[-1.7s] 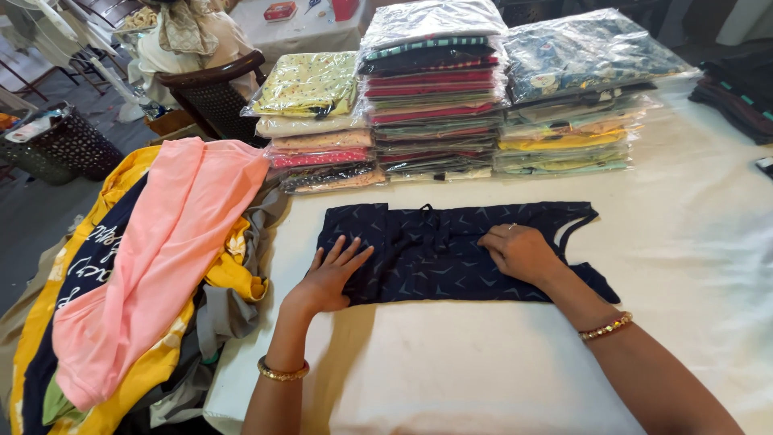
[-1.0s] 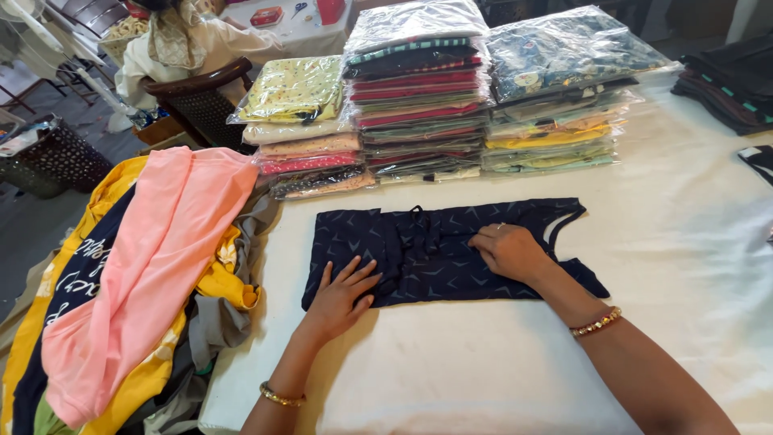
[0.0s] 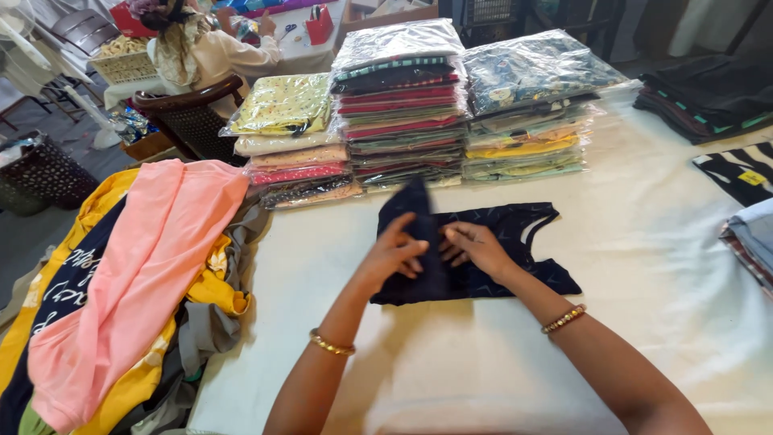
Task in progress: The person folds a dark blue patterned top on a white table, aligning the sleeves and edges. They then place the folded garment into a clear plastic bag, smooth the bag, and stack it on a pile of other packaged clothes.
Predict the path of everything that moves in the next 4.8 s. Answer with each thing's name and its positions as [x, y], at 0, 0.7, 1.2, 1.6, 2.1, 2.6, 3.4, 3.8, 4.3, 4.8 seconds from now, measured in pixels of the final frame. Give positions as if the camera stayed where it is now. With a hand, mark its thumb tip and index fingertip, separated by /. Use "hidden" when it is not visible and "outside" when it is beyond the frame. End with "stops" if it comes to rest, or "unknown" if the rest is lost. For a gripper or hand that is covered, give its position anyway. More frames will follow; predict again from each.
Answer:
dark blue patterned top: [459, 256] [467, 246] [481, 247] [474, 248] [470, 249] [474, 243] [434, 228] [431, 278] [435, 285] [440, 283]
left hand: [420, 247]/[410, 219] [374, 233]/[378, 225] [372, 234]/[374, 226] [388, 233]/[386, 221] [502, 212]/[505, 189] [487, 208]/[491, 189] [378, 255]/[397, 219] [370, 271]/[380, 256] [394, 236]/[385, 213] [389, 226]/[390, 213]
right hand: [449, 236]/[443, 235] [492, 242]/[489, 223] [532, 245]/[545, 221] [511, 260]/[532, 221] [509, 267]/[527, 226] [513, 271]/[524, 216] [495, 250]/[468, 239] [491, 255]/[486, 237] [474, 237]/[478, 214] [488, 218]/[487, 208]

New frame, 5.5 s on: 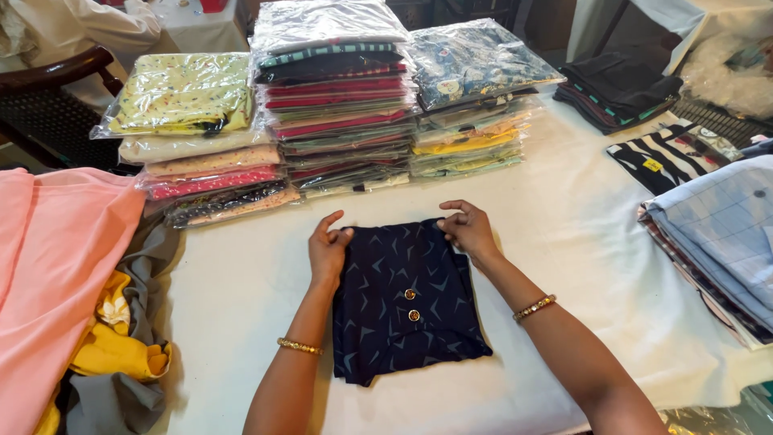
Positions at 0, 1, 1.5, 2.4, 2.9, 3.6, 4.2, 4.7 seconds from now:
dark blue patterned top: [406, 300] [402, 299] [402, 298] [397, 282] [393, 277] [393, 277] [395, 273] [397, 279]
left hand: [350, 232]/[342, 214] [357, 280]/[336, 285] [354, 279]/[347, 284] [352, 265]/[332, 232] [344, 305]/[348, 275] [342, 263]/[344, 253] [387, 255]/[379, 222] [340, 356]/[357, 322]
right hand: [439, 225]/[440, 210] [438, 265]/[448, 255] [433, 264]/[459, 257] [434, 245]/[439, 235] [463, 294]/[434, 271] [447, 284]/[432, 263] [398, 266]/[392, 224] [452, 331]/[433, 293]

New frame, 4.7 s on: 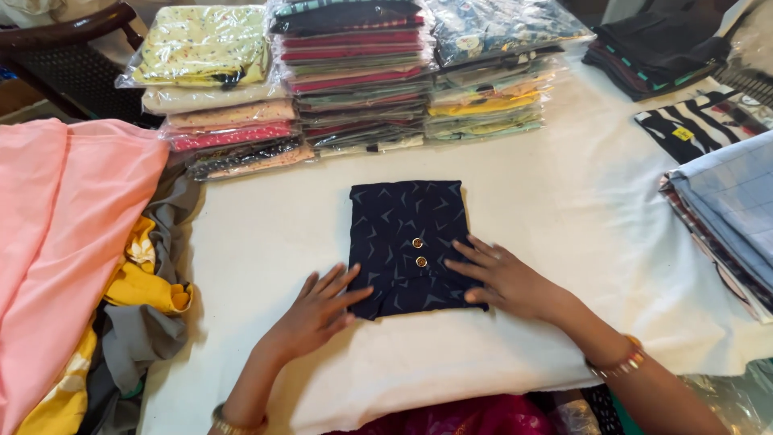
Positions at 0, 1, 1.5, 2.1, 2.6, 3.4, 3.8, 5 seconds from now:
dark blue patterned top: [413, 248] [413, 241] [411, 229] [400, 218] [411, 212] [396, 239] [421, 259] [424, 262]
left hand: [353, 319]/[370, 287] [370, 235]/[363, 193] [372, 239]/[363, 208] [398, 227]/[385, 187] [398, 234]/[402, 194] [426, 256]/[445, 221] [430, 269]/[450, 255] [428, 270]/[450, 257]
right hand: [466, 302]/[448, 264] [446, 231]/[442, 193] [449, 222]/[447, 188] [415, 233]/[404, 200] [432, 240]/[414, 194] [449, 267]/[432, 263] [772, 310]/[771, 302] [766, 430]/outside

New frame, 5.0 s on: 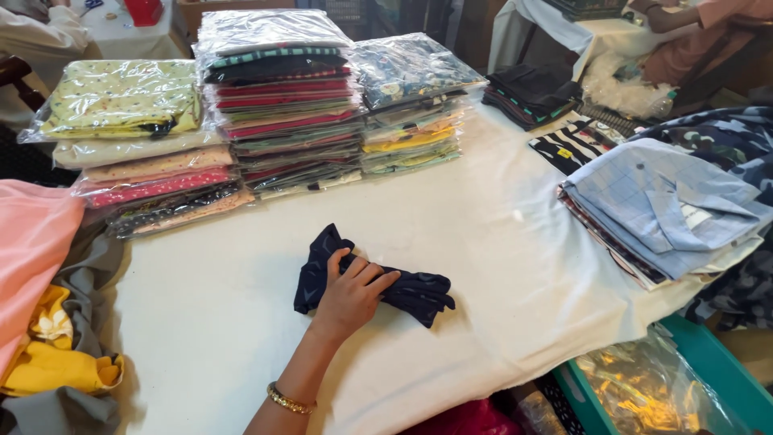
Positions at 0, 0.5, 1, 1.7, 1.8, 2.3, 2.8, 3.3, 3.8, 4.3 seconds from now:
dark blue patterned top: [372, 283] [367, 284] [299, 243] [220, 235] [217, 234] [210, 235] [341, 257] [332, 267] [393, 181] [391, 182]
clear plastic bag: [646, 384] [642, 364] [633, 320] [454, 259] [441, 271] [380, 302] [375, 305] [375, 305] [378, 292] [343, 283]
left hand: [377, 290]/[395, 274] [372, 290]/[390, 275] [285, 259]/[299, 236] [213, 253]/[205, 229] [211, 252]/[203, 229] [207, 252]/[199, 229] [327, 255]/[341, 242] [348, 270]/[355, 260] [380, 304]/[376, 265] [377, 306]/[377, 266]

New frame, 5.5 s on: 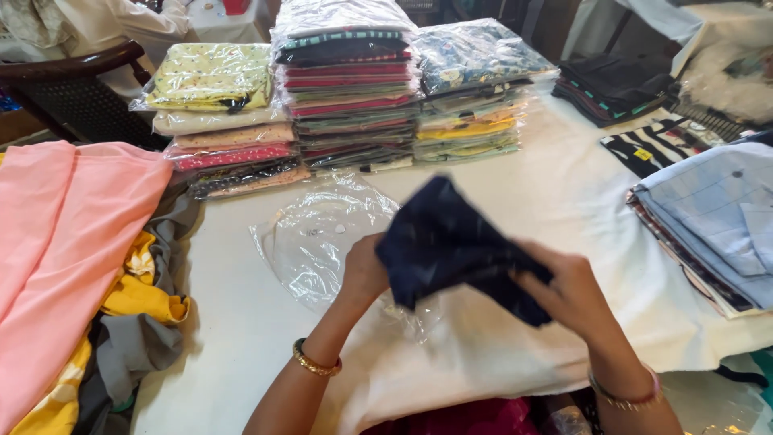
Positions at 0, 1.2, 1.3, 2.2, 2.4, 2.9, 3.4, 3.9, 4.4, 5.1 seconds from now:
dark blue patterned top: [457, 250] [458, 291] [458, 284] [411, 258] [400, 254] [392, 256] [418, 261] [409, 273] [434, 288] [431, 277]
clear plastic bag: [344, 254] [372, 252] [376, 250] [367, 231] [369, 223] [371, 228] [393, 242] [384, 253] [404, 266] [400, 263]
left hand: [404, 251]/[397, 248] [433, 290]/[453, 251] [434, 290]/[455, 251] [448, 280]/[472, 240] [451, 289]/[483, 247] [439, 281]/[459, 248] [380, 243]/[382, 228] [342, 243]/[345, 238] [350, 246]/[351, 242] [363, 253]/[363, 248]
right hand: [517, 272]/[510, 239] [494, 313]/[476, 272] [495, 309]/[479, 267] [463, 281]/[464, 272] [445, 282]/[444, 261] [453, 269]/[454, 248] [434, 277]/[418, 247] [401, 322]/[381, 289] [460, 304]/[449, 266] [469, 302]/[455, 277]

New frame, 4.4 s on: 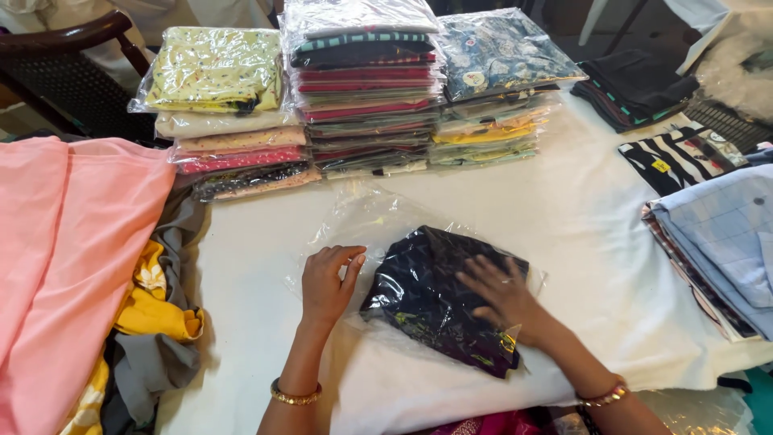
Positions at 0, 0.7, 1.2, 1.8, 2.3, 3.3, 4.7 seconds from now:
left hand: [363, 256]/[363, 251] [375, 262]/[375, 256] [376, 266]/[376, 259] stops
right hand: [471, 313]/[461, 274] [480, 312]/[467, 287] [493, 294]/[484, 265] [534, 305]/[495, 287] [501, 299]/[477, 271] [492, 272]/[470, 251] [425, 265]/[433, 245]

